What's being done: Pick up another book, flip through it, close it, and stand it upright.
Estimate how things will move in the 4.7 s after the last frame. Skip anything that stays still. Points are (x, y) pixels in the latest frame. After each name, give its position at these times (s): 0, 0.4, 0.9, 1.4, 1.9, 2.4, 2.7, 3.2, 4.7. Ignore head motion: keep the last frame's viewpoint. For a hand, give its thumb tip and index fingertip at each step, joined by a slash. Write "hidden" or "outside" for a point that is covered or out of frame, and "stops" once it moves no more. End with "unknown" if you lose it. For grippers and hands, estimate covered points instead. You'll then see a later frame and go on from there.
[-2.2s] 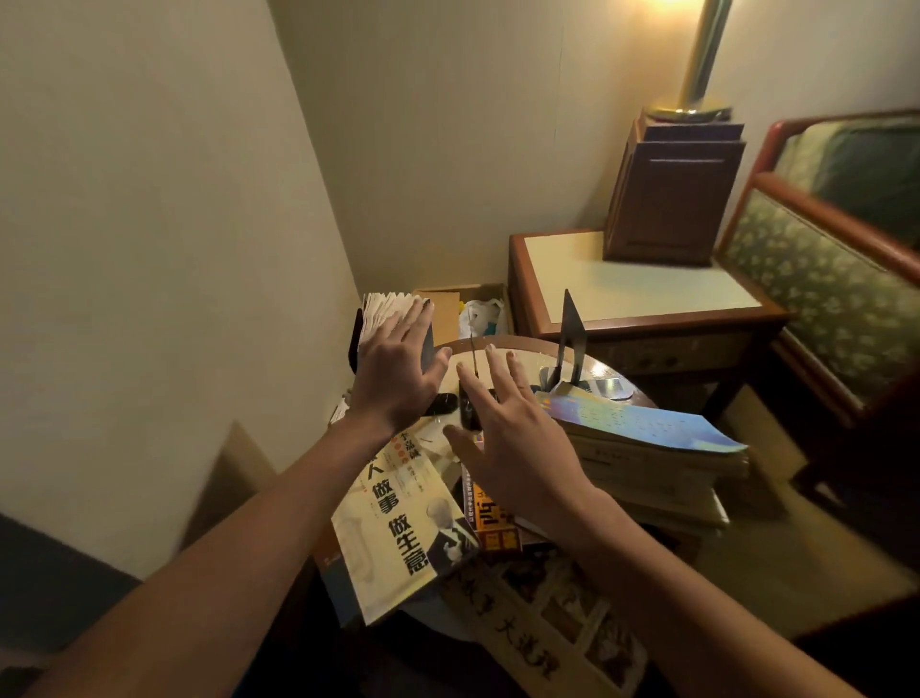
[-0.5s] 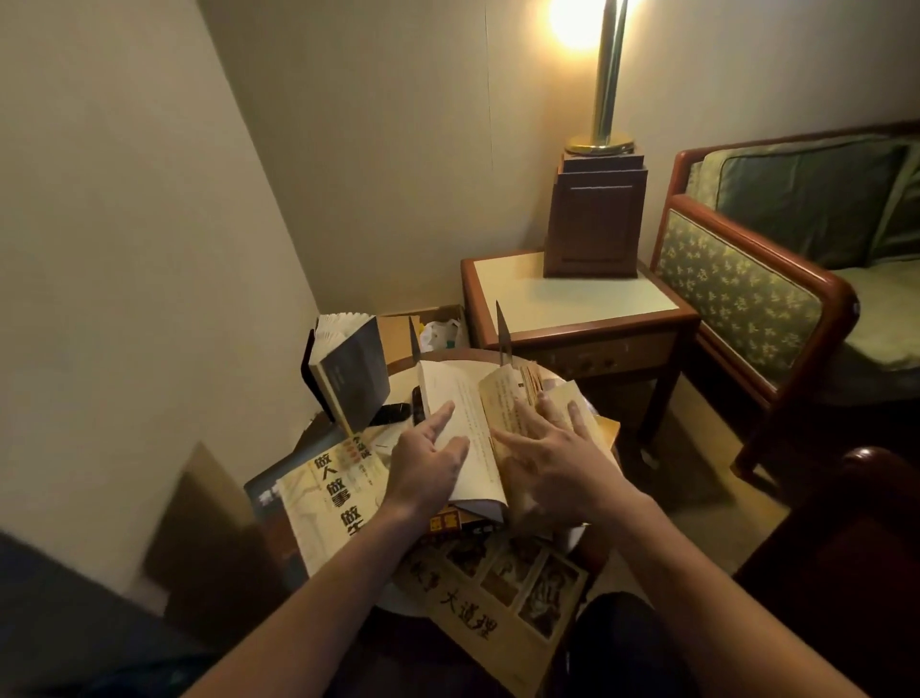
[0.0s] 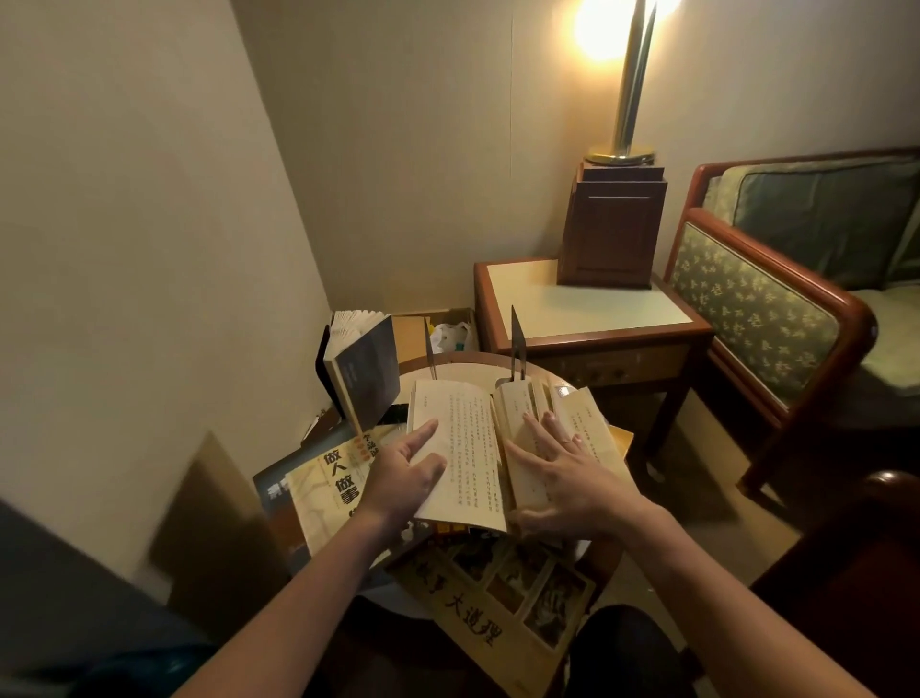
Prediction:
left hand: (440, 454)/(436, 417) (435, 463)/(430, 425) (432, 460)/(426, 423) (420, 441)/(417, 432) (457, 499)/(397, 458) (460, 453)/(450, 426) (462, 523)/(454, 486) (465, 468)/(454, 441) (467, 474)/(452, 443)
right hand: (507, 516)/(501, 431) (517, 531)/(509, 418) (520, 528)/(533, 408) (489, 525)/(472, 454) (494, 479)/(485, 430) stops

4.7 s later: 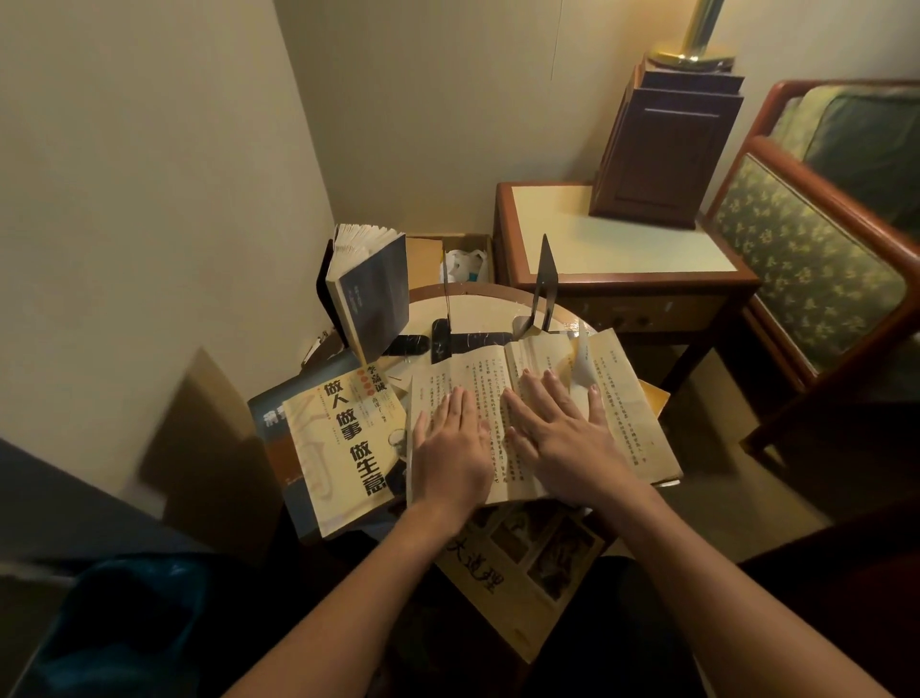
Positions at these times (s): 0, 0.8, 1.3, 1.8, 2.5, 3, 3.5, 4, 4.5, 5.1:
left hand: (480, 421)/(466, 385) (486, 455)/(470, 423) (475, 393)/(466, 362) (464, 397)/(425, 368) (466, 432)/(444, 399) (473, 423)/(453, 386) (470, 413)/(455, 378) (454, 382)/(416, 360) (458, 440)/(392, 387) (452, 394)/(446, 362)
right hand: (506, 428)/(504, 379) (506, 429)/(505, 379) (506, 427)/(505, 377) (504, 428)/(505, 377) (511, 423)/(508, 373) (558, 410)/(578, 360) (578, 419)/(578, 414) (465, 426)/(463, 389) (504, 422)/(503, 371) (507, 415)/(508, 369)

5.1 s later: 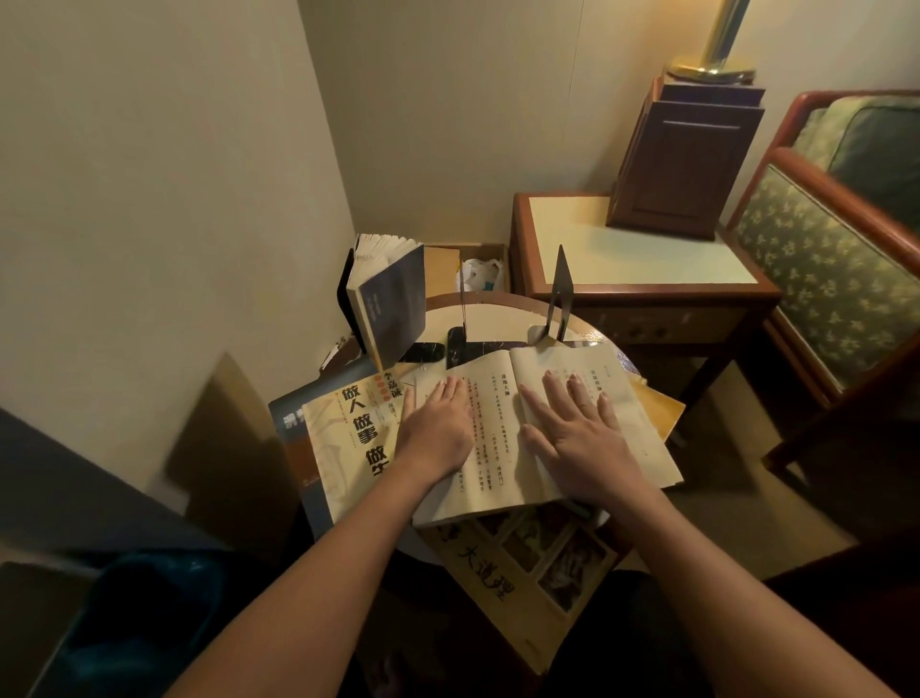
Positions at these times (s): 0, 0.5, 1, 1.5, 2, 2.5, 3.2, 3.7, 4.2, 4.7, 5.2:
left hand: (467, 401)/(461, 370) (469, 446)/(463, 408) (470, 482)/(462, 439) (471, 410)/(467, 373) (471, 432)/(464, 389) (466, 478)/(464, 437) (460, 485)/(448, 437) (474, 407)/(424, 368) (466, 412)/(412, 350) (470, 459)/(456, 431) (471, 450)/(457, 416)
right hand: (521, 423)/(522, 378) (521, 425)/(523, 379) (521, 426)/(523, 380) (519, 426)/(524, 379) (519, 427)/(522, 380) (519, 428)/(522, 381) (520, 428)/(523, 381) (519, 426)/(523, 380) (520, 428)/(523, 381) (534, 424)/(541, 380) (615, 433)/(653, 390)

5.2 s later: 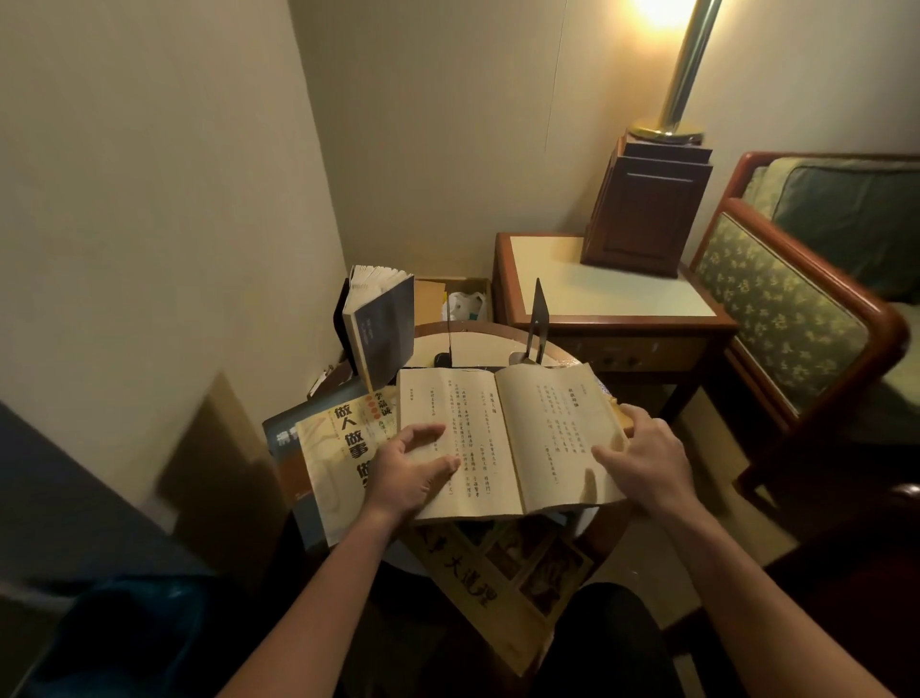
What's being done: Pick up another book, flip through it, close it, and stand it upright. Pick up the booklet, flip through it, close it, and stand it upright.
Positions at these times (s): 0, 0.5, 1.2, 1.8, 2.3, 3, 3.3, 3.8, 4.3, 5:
paperback with blue and sunset cover: (509, 440) (501, 428) (438, 429) (352, 459) (347, 459) (348, 458) (349, 455) (351, 453) (353, 446) (359, 437)
left hand: (457, 460)/(444, 429) (453, 449)/(441, 411) (418, 447)/(382, 381) (352, 471)/(332, 432) (330, 457)/(315, 448) (373, 526)/(341, 443) (355, 523)/(343, 476) (362, 512)/(337, 461) (374, 513)/(352, 461) (384, 511)/(348, 446)
right hand: (587, 445)/(620, 406) (581, 402)/(573, 398) (456, 464)/(441, 440) (361, 496)/(352, 455) (343, 531)/(357, 450) (378, 487)/(387, 439) (374, 508)/(380, 456) (377, 508)/(378, 455) (387, 498)/(383, 461) (395, 498)/(395, 468)

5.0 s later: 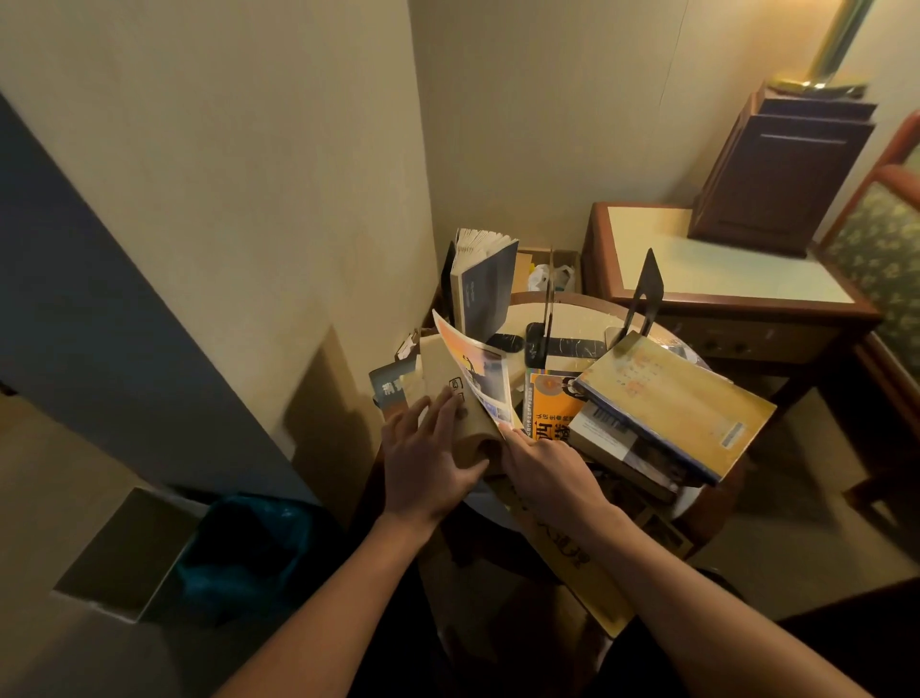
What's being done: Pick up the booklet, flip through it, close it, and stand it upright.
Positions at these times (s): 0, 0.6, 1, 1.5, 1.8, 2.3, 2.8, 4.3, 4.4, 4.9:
paperback with blue and sunset cover: (469, 391) (464, 399) (460, 410) (460, 408) (461, 407) (461, 408) (462, 420) (503, 386) (498, 388) (492, 406)
left hand: (490, 463)/(458, 399) (411, 460)/(405, 417) (397, 457)/(402, 434) (423, 410)/(407, 406) (445, 409)/(429, 417) (416, 390)/(432, 412) (442, 426)/(406, 420) (482, 353)/(463, 336) (478, 351)/(459, 341) (476, 354)/(430, 292)
right hand: (501, 452)/(500, 425) (502, 466)/(485, 415) (469, 447)/(466, 417) (443, 448)/(453, 398) (442, 473)/(456, 404) (468, 466)/(465, 408) (458, 488)/(460, 437) (527, 382)/(537, 311) (518, 386)/(531, 309) (503, 391)/(526, 313)

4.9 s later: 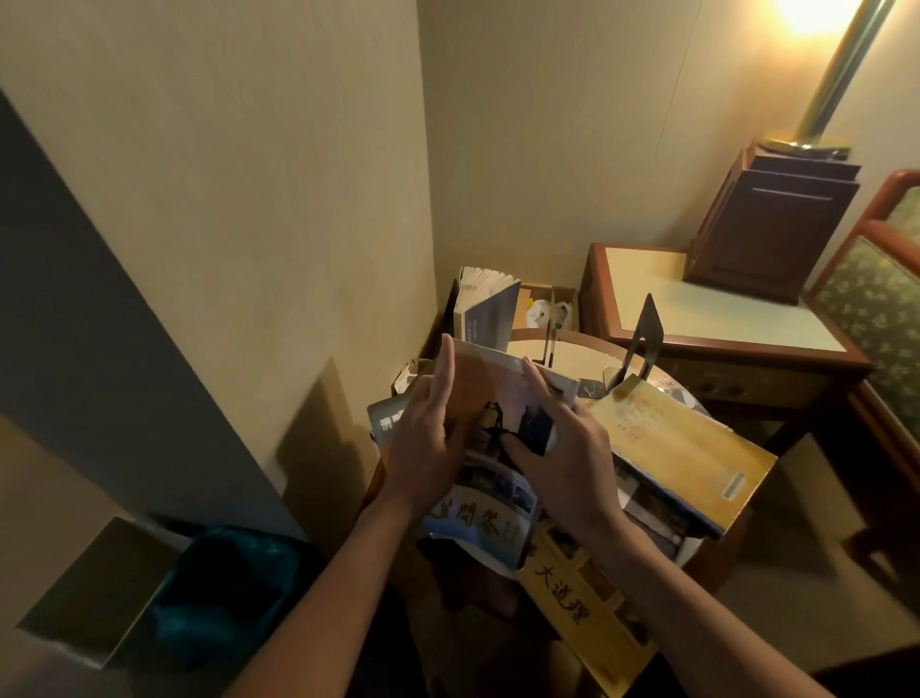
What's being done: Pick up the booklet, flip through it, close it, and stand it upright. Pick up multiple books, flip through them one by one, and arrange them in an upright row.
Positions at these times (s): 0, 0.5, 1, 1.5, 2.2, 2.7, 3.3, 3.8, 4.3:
paperback with blue and sunset cover: (493, 449) (490, 465) (545, 311) (476, 328) (497, 317) (526, 331) stops
plain yellow book with dark spine: (681, 453) (681, 453) (681, 453) (681, 453) (681, 453) (681, 453) (665, 441) (664, 453) (645, 460)
left hand: (482, 399)/(437, 335) (500, 414)/(537, 357) (486, 422)/(459, 390) (486, 417)/(457, 383) (489, 427)/(463, 391) (529, 468)/(505, 426) (628, 457)/(602, 422) (638, 444)/(616, 399) (618, 445)/(615, 385)
right hand: (506, 436)/(532, 359) (554, 424)/(529, 394) (567, 300)/(559, 270) (485, 305)/(472, 273) (464, 340)/(495, 288) (591, 427)/(604, 367) (678, 475)/(689, 436) (672, 497)/(684, 439) (654, 483)/(665, 420)

